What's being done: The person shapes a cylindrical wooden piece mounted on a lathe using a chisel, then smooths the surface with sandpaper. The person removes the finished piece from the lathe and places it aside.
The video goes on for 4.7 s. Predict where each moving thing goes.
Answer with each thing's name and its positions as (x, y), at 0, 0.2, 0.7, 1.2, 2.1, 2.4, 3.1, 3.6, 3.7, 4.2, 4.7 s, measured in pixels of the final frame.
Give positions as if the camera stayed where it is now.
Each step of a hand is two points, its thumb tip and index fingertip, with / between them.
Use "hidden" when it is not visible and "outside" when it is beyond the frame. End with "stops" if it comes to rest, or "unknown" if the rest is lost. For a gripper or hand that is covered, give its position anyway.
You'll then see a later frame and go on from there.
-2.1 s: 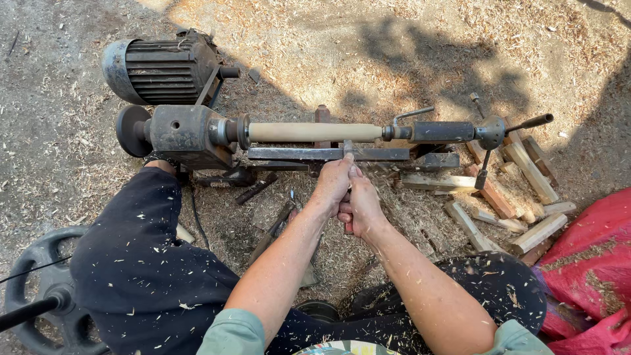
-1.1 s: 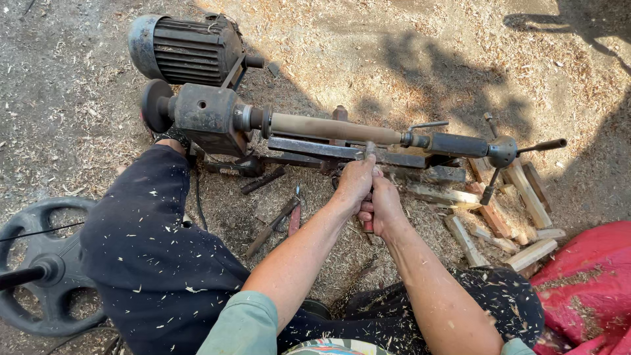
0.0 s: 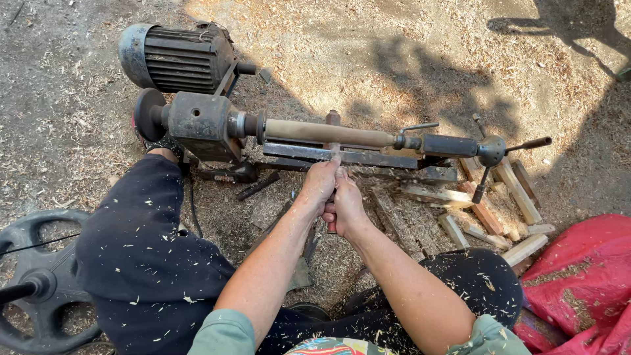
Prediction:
flat chisel with red handle: (333, 187) (340, 188) (357, 188) (343, 189) (327, 188) (347, 192) (375, 191) (381, 192) (382, 193) (388, 194) (398, 196)
left hand: (335, 156)/(344, 174) (343, 156)/(352, 174) (355, 157)/(364, 176) (344, 157)/(353, 174) (329, 157)/(338, 176) (353, 158)/(359, 179) (379, 160)/(387, 182) (384, 162)/(390, 181) (386, 162)/(391, 182) (391, 162)/(398, 182) (398, 165)/(405, 185)
right hand: (341, 170)/(331, 180) (346, 171)/(337, 175) (362, 169)/(352, 182) (350, 168)/(340, 179) (333, 168)/(318, 182) (355, 172)/(342, 179) (385, 170)/(370, 174) (392, 173)/(378, 178) (393, 175)/(379, 176) (398, 177)/(387, 178) (406, 177)/(396, 181)

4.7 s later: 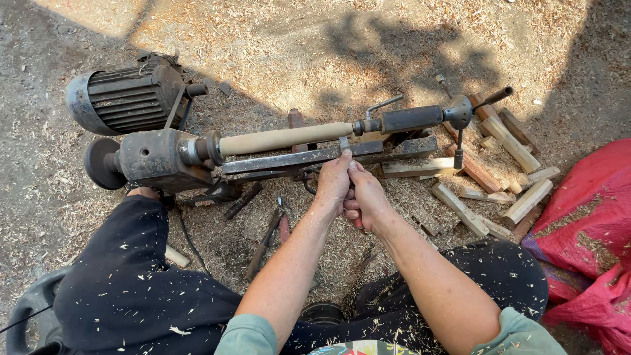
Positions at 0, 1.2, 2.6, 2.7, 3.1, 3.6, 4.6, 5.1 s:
flat chisel with red handle: (351, 183) (352, 183) (303, 194) (302, 194) (289, 196) (279, 197) (252, 202) (244, 204)
left hand: (345, 150)/(359, 168) (342, 151)/(355, 167) (298, 159)/(312, 176) (296, 160)/(309, 177) (282, 162)/(297, 180) (272, 163)/(288, 181) (248, 167)/(262, 182) (242, 168)/(257, 183)
right hand: (351, 163)/(342, 169) (350, 164)/(345, 172) (301, 175)/(293, 182) (299, 176)/(289, 182) (286, 177)/(278, 186) (278, 179)/(267, 183) (248, 184)/(240, 191) (238, 186)/(231, 189)

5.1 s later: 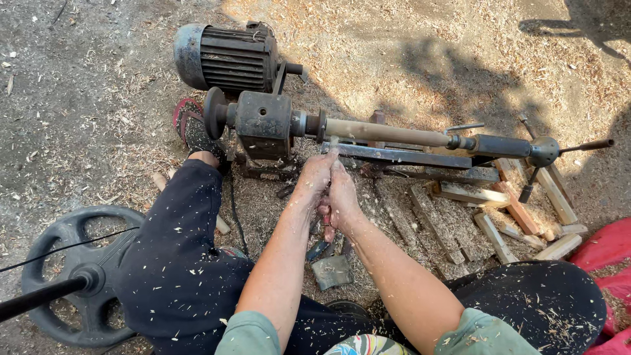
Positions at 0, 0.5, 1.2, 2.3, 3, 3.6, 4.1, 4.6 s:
flat chisel with red handle: (329, 182) (322, 181) (317, 177) (336, 180) (361, 183) (387, 188) (376, 186) (367, 184)
left hand: (335, 149)/(342, 167) (327, 148)/(333, 167) (323, 145)/(330, 162) (339, 153)/(343, 171) (365, 154)/(372, 173) (391, 155)/(400, 176) (376, 154)/(385, 174) (370, 154)/(378, 174)
right hand: (337, 163)/(325, 165) (330, 161)/(316, 165) (326, 159)/(313, 164) (347, 164)/(335, 165) (372, 166)/(357, 170) (395, 169)/(385, 174) (383, 169)/(370, 173) (372, 168)/(363, 175)

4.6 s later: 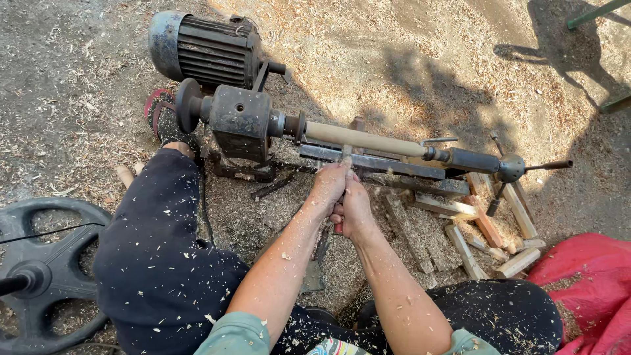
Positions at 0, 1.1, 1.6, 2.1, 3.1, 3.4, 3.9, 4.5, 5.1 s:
flat chisel with red handle: (342, 189) (325, 189) (317, 187) (310, 185) (307, 189) (304, 185) (307, 186) (311, 186) (323, 188)
left hand: (347, 160)/(354, 180) (328, 158)/(336, 177) (321, 155)/(329, 176) (316, 151)/(326, 173) (314, 156)/(321, 176) (312, 158)/(319, 175) (314, 156)/(320, 176) (318, 156)/(323, 177) (329, 159)/(334, 176)
right hand: (349, 174)/(339, 180) (331, 172)/(321, 172) (325, 170)/(312, 179) (317, 166)/(305, 169) (314, 172)/(305, 174) (312, 163)/(294, 175) (321, 172)/(304, 180) (321, 168)/(305, 175) (332, 171)/(319, 172)

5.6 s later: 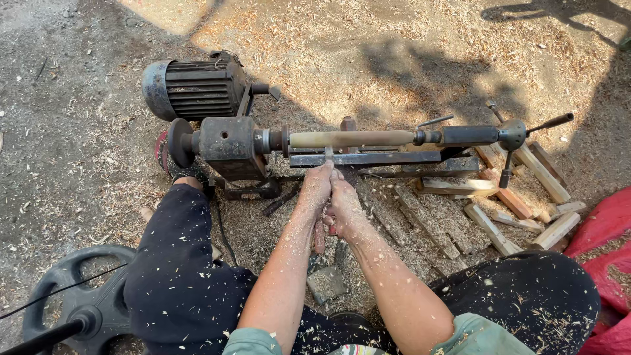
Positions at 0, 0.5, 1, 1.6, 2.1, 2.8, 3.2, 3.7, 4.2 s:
flat chisel with red handle: (330, 190) (340, 189) (357, 189) (385, 186) (392, 185) (369, 186) (350, 189) (335, 188) (321, 190)
left hand: (327, 160)/(340, 178) (337, 161)/(349, 179) (354, 161)/(366, 177) (381, 157)/(394, 174) (390, 154)/(404, 172) (364, 154)/(377, 171) (344, 155)/(356, 171) (331, 157)/(344, 174) (318, 156)/(331, 172)
right hand: (336, 176)/(325, 186) (347, 172)/(334, 174) (364, 172)/(354, 174) (392, 170)/(384, 173) (394, 166)/(385, 174) (370, 167)/(363, 181) (350, 167)/(341, 183) (336, 174)/(327, 175) (319, 172)/(309, 192)

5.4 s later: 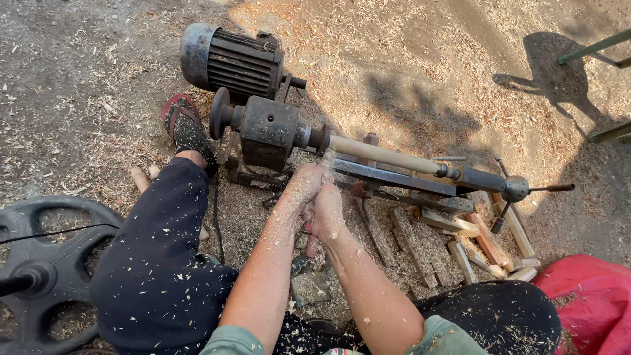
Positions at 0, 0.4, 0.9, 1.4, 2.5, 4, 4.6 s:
flat chisel with red handle: (319, 191) (314, 192) (319, 197) (325, 195) (351, 197) hidden hidden
wide chisel with brown wooden handle: hidden hidden hidden hidden hidden (321, 223) (303, 208)
left hand: (325, 162)/(329, 180) (326, 161)/(325, 183) (331, 162)/(319, 191) (336, 162)/(337, 186) (355, 171)/(359, 189) (305, 209)/(300, 224) (310, 168)/(318, 182)
right hand: (323, 173)/(309, 180) (327, 177)/(318, 177) (327, 180)/(311, 184) (341, 179)/(330, 180) (362, 186)/(351, 187) (325, 205)/(317, 212) (318, 176)/(304, 183)

